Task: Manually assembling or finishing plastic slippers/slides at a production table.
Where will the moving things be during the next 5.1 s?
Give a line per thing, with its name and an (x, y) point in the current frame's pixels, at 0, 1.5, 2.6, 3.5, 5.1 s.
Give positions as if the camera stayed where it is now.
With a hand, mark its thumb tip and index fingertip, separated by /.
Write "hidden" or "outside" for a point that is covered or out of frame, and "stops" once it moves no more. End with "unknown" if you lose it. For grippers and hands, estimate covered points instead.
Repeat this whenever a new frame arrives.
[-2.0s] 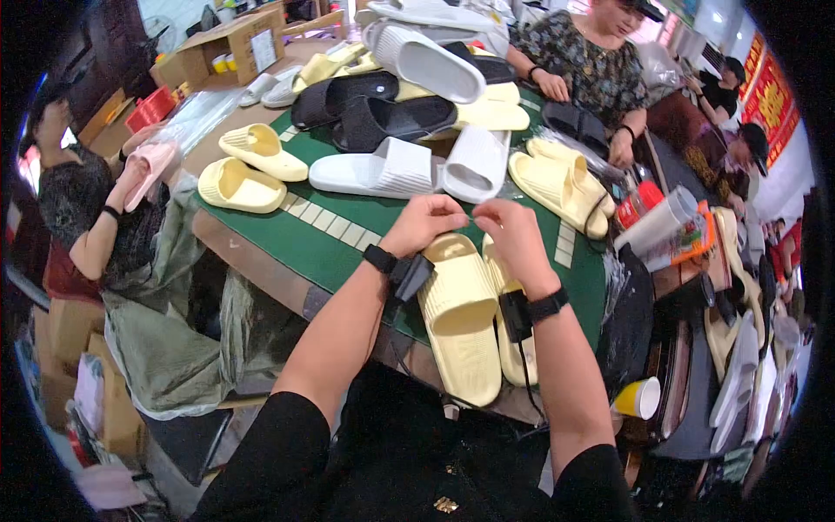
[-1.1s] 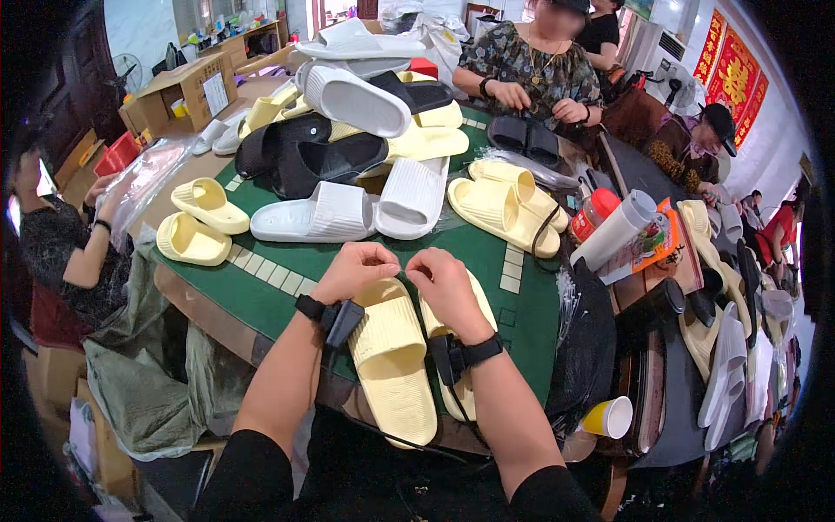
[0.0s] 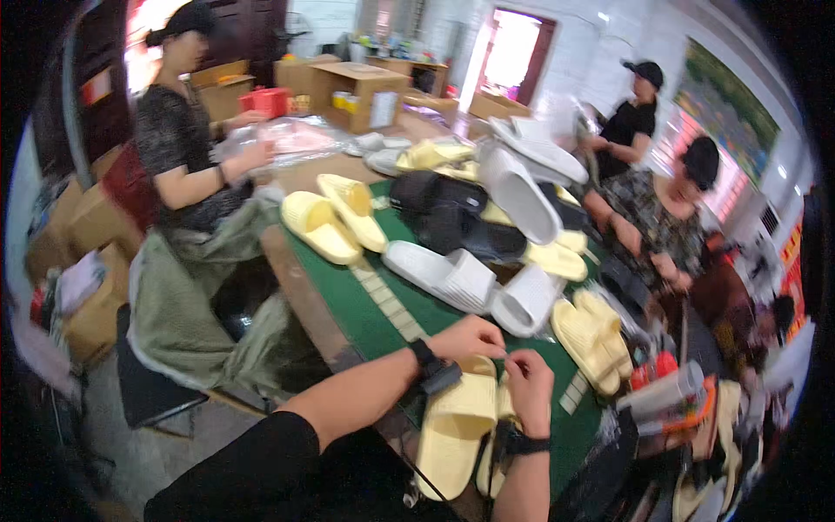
left hand: (500, 356)/(499, 350) (503, 351)/(500, 348) (498, 352)/(496, 349) (527, 307)/(521, 311) (465, 459)/(483, 442)
right hand: (510, 363)/(513, 361) (513, 362)/(516, 360) (509, 361)/(512, 359) (471, 408)/(462, 398) (470, 504)/(460, 508)

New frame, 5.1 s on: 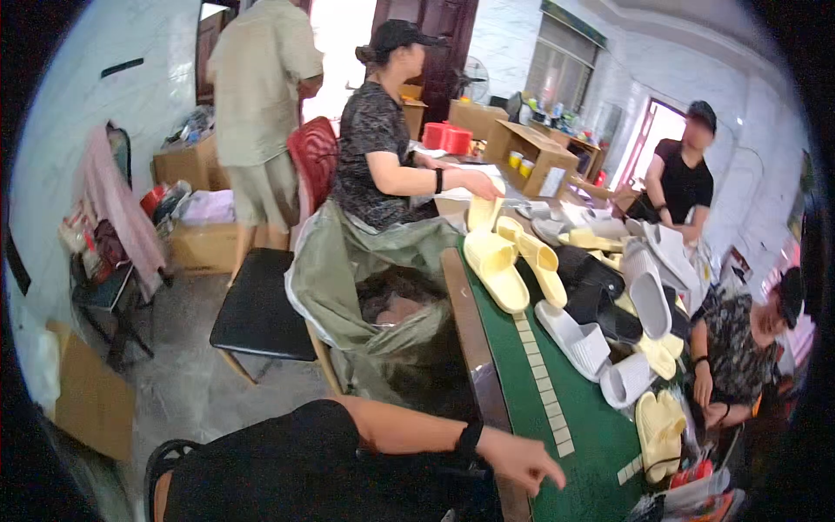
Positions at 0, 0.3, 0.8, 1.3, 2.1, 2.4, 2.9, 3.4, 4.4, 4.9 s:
pair of white ribbed slides: hidden hidden hidden hidden hidden hidden hidden (616, 436) (580, 444) (580, 444)
thin clear plastic tie: hidden hidden hidden (522, 428) (529, 428) (533, 432) (527, 429) (476, 372) hidden hidden
left hand: (541, 481)/(559, 474) (511, 495)/(503, 497) (500, 450)/(495, 457) (515, 406)/(510, 413) (515, 399)/(509, 406) (518, 403)/(511, 410) (508, 409)/(506, 418) (439, 358)/(447, 364) (564, 424)/(566, 422) (568, 419)/(567, 416)
right hand: outside (515, 518)/(502, 520) outside unknown

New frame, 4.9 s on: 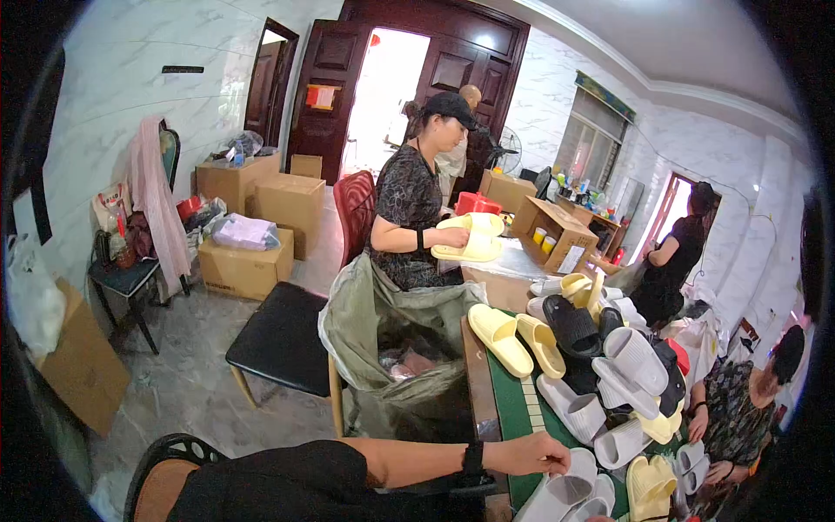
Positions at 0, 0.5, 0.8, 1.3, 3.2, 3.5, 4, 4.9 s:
pair of white ribbed slides: (569, 493) (569, 493) (569, 493) (563, 509) (562, 506) (557, 510) stops
left hand: (560, 473)/(560, 471) (559, 473)/(556, 471) (558, 473)/(557, 470) (598, 492)/(610, 473) (591, 467)/(607, 450) (579, 458)/(583, 453) (575, 461)/(579, 460) (576, 457)/(585, 450)
right hand: (593, 521)/outside outside outside outside outside outside outside outside

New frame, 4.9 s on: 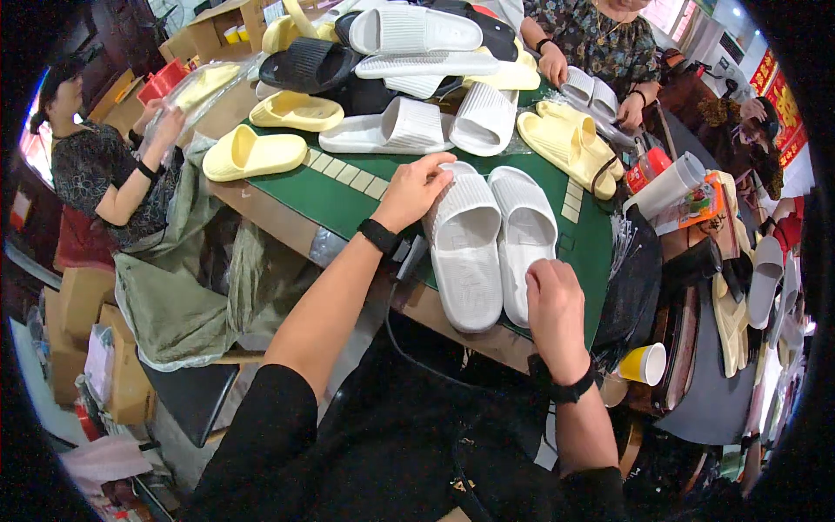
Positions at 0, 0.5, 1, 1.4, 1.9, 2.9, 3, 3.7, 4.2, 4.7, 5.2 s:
thin clear plastic tie: (532, 258) (494, 201) (499, 209) (486, 217) (489, 215) (504, 195) (506, 196) (488, 193) (490, 193) (521, 186) (511, 189)
left hand: (449, 174)/(451, 158) (472, 164)/(461, 159) (468, 166)/(462, 161) (461, 167)/(456, 162) (461, 172)/(464, 170) (496, 163)/(496, 161) (498, 165)/(500, 162) (451, 152)/(437, 143) (455, 163)/(454, 159) (498, 171)/(500, 164) (496, 166)/(499, 165)
right hand: (537, 281)/(536, 280) (522, 239)/(524, 236) (522, 240)/(524, 240) (521, 240)/(525, 239) (521, 240)/(524, 240) (518, 242)/(519, 239) (518, 243)/(519, 240) (518, 240)/(522, 239) (520, 240)/(523, 239) (516, 243)/(519, 240) (516, 242)/(516, 240)

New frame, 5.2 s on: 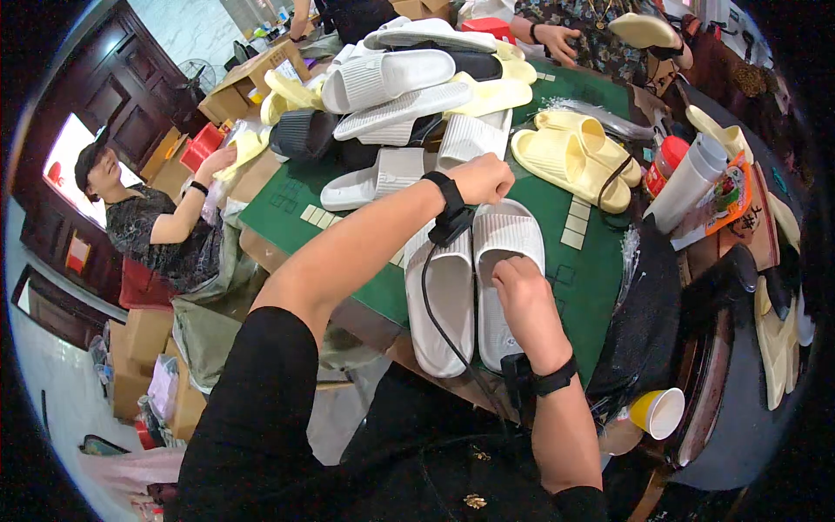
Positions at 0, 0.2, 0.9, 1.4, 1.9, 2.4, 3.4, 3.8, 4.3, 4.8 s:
thin clear plastic tie: (502, 222) (498, 220) (478, 197) (476, 198) (485, 205) (471, 216) (461, 213) (462, 213) (483, 209) (498, 198)
left hand: (493, 197)/(496, 195) (491, 193)/(491, 191) (476, 209)/(474, 203) (467, 196)/(466, 196) (473, 201)/(478, 203) (466, 217)/(470, 215) (455, 219)/(456, 217) (451, 211)/(452, 211) (476, 211)/(479, 210) (486, 200)/(489, 201)
right hand: (500, 281)/(501, 278) (503, 281)/(503, 279) (487, 220)/(481, 200) (489, 206)/(495, 206) (494, 215)/(498, 213) (476, 219)/(482, 217) (464, 223)/(469, 219) (468, 217)/(472, 213) (494, 218)/(495, 212) (508, 209)/(510, 206)

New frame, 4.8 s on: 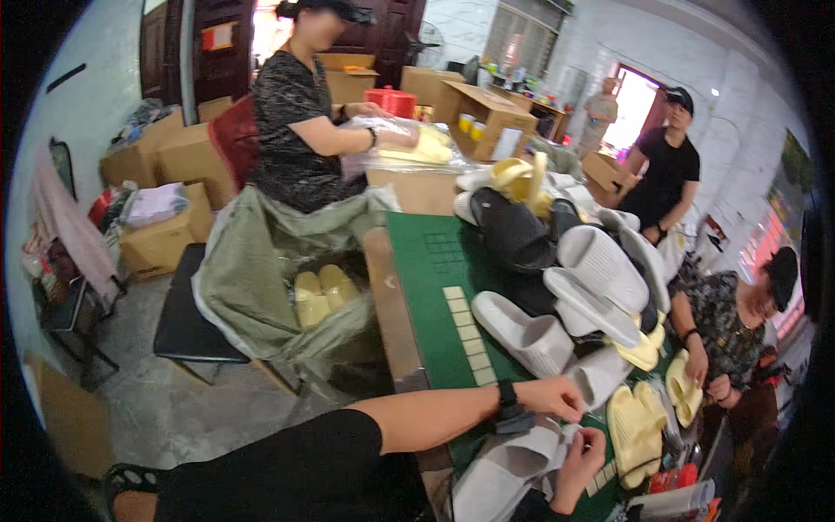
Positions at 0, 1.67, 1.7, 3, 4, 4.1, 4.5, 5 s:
thin clear plastic tie: (581, 424) (570, 422) stops
left hand: (575, 421)/(573, 420) (565, 415)/(564, 414) (565, 415)/(565, 414) (564, 411)/(564, 409) (556, 425)/(557, 420) stops

